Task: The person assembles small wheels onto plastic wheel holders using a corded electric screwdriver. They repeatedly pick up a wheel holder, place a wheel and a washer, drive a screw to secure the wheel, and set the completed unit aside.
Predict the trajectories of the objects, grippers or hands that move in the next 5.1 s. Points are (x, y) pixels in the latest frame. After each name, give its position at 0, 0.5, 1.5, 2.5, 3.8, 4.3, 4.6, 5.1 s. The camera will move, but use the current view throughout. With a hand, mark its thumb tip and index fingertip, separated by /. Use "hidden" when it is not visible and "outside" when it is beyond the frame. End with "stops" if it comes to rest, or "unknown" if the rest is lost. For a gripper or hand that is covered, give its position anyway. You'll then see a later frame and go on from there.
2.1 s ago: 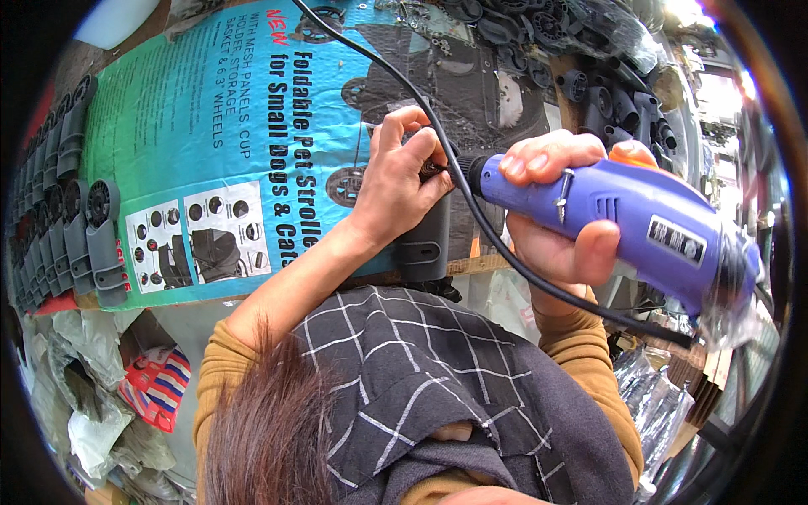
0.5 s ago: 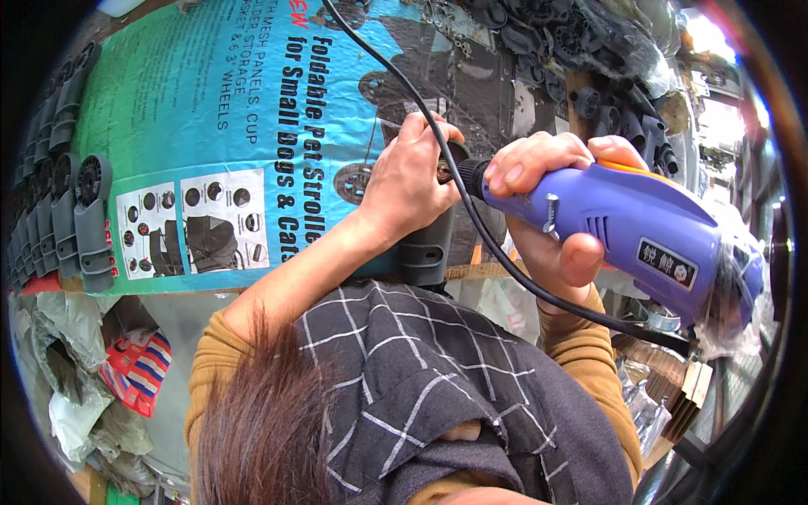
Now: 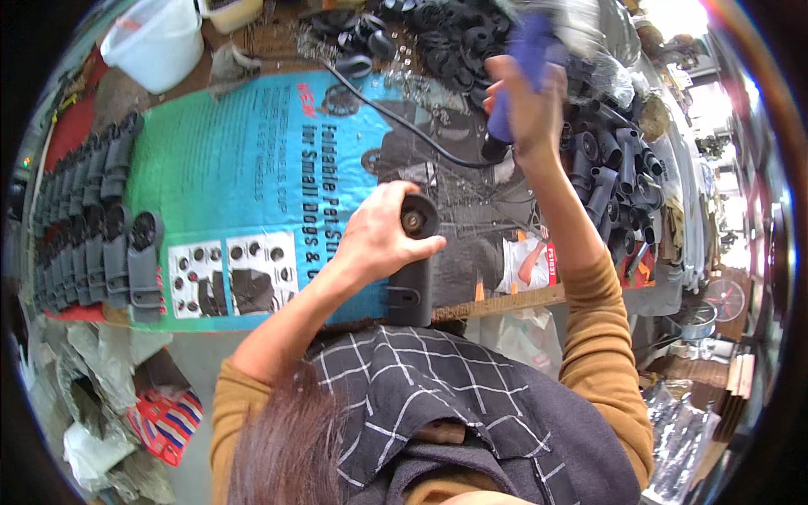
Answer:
purple corded electric screwdriver: (528, 69) (452, 85) stops
gray plastic wheel holder with cap: (412, 263) (446, 168) hidden hidden hidden hidden hidden hidden
gray plastic wheel holder: (145, 263) (145, 263) (269, 214) (422, 223) (421, 239) (414, 248) (413, 255) (413, 255)
round gray plastic joint cap: hidden hidden hidden hidden hidden hidden (476, 97) (461, 184)
small metal coil spring: hidden hidden hidden (379, 122) (420, 188) (420, 209) stops
left hand: (437, 241)/(410, 191) (461, 154)/(419, 100) (281, 232)/(247, 166) (367, 125)/(368, 114) (419, 228)/(402, 167) (415, 258)/(400, 193) (440, 170)/(417, 124) (438, 207)/(416, 176)
right hand: (486, 71)/(510, 64) (460, 148)/(475, 127) (456, 74)/(459, 69) (394, 118)/(392, 115) (422, 198)/(419, 168) (471, 39)/(475, 22) (496, 65)/(471, 70) (471, 211)/(480, 174)

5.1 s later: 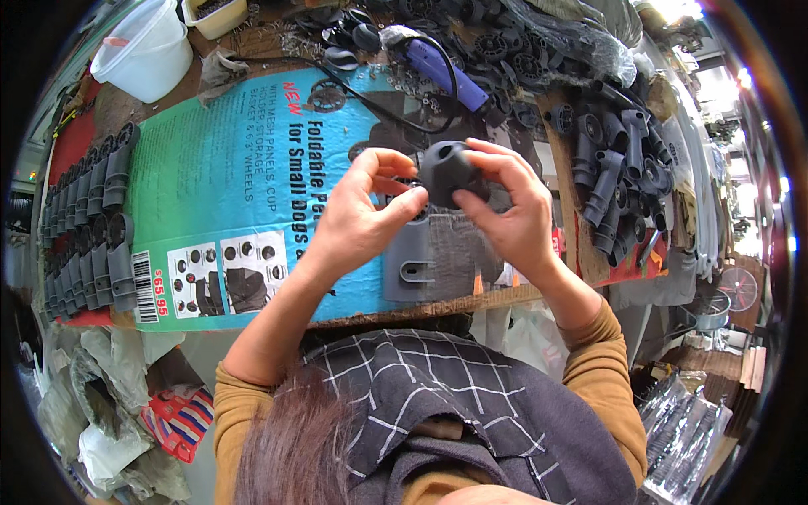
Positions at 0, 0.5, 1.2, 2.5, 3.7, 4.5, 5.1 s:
gray plastic wheel holder: (407, 250) (408, 248) (412, 261) (455, 237) (411, 264) stops
round gray plastic joint cap: (449, 173) (436, 181) (408, 213) (411, 207) (411, 221) (412, 215) (420, 219)
left hand: (424, 198)/(403, 167) (413, 239)/(386, 177) (400, 238)/(390, 201) (419, 227)/(392, 176) (431, 235)/(424, 197) (432, 228)/(415, 186) (439, 233)/(419, 191)
right hand: (461, 200)/(470, 161) (446, 201)/(449, 167) (421, 232)/(411, 200) (422, 224)/(427, 200) (442, 107)/(446, 103) (424, 200)/(426, 199) (410, 75)/(413, 71)

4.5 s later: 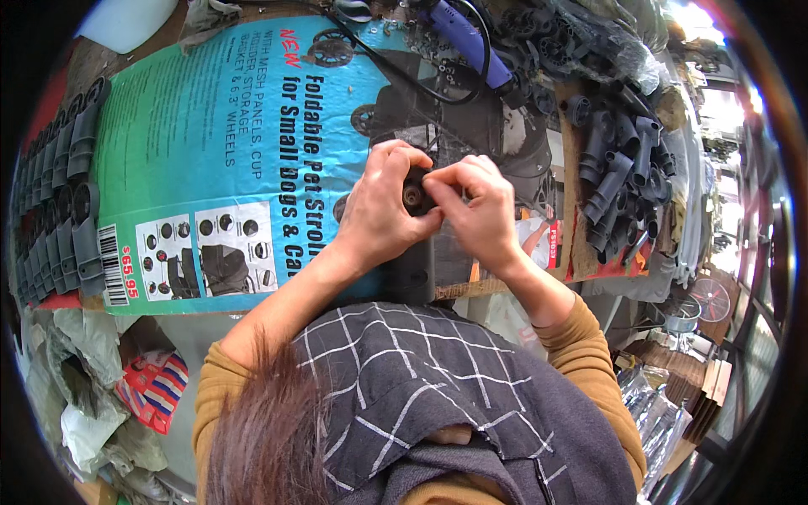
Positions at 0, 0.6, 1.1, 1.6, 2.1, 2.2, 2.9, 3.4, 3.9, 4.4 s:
purple corded electric screwdriver: (467, 42) (467, 42) (467, 42) (467, 42) (462, 20) (507, 23) (590, 76) (601, 98) (627, 169) (616, 186)
small metal screw: hidden hidden (388, 37) (435, 198) stops
left hand: (435, 209)/(423, 162) (443, 215)/(427, 168) (445, 213)/(428, 169) (438, 205)/(425, 194) stops
right hand: (433, 179)/(435, 178) (427, 37)/(430, 33) (391, 34)/(399, 33) (460, 143)/(464, 147) (461, 50)/(485, 27) (486, 42)/(516, 23) (556, 59)/(591, 72) (555, 90)/(599, 90) (672, 176)/(633, 120) (665, 210)/(612, 118)

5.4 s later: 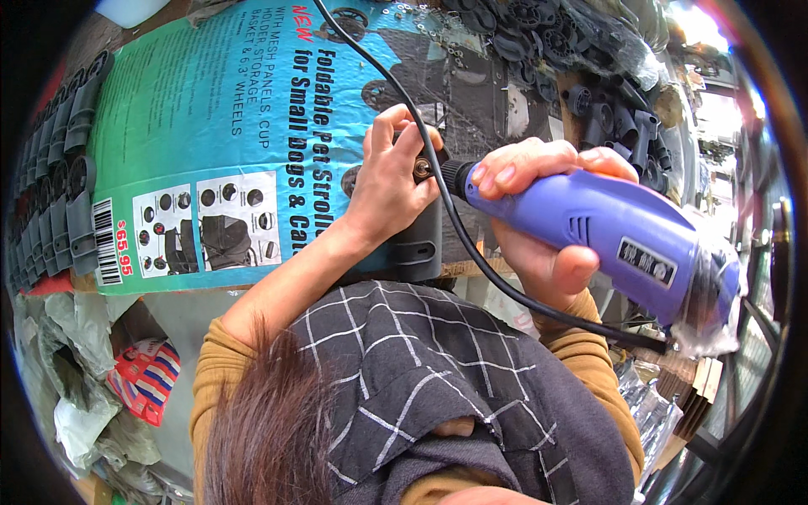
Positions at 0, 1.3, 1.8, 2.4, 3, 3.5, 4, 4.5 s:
purple corded electric screwdriver: (600, 230) (488, 38) (498, 54) stops
gray plastic wheel holder: (81, 212) (81, 212) (81, 212) (85, 205) (388, 195) (389, 192) (389, 192) (392, 199)
small metal coil spring: hidden hidden hidden hidden hidden (329, 18) (328, 31) (393, 140)
left hand: (435, 177)/(436, 143) (424, 164)/(423, 142) (525, 93)/(503, 50) (97, 206)/(67, 183) (406, 160)/(357, 99) (314, 19)/outside (284, 35)/(292, 34) (401, 187)/(368, 113)
right hand: (595, 306)/(594, 136) (481, 65)/(512, 40) (617, 107)/(616, 100) (662, 112)/(666, 112) outside (331, 11)/(341, 19) (336, 30)/(349, 21) (404, 150)/(401, 129)

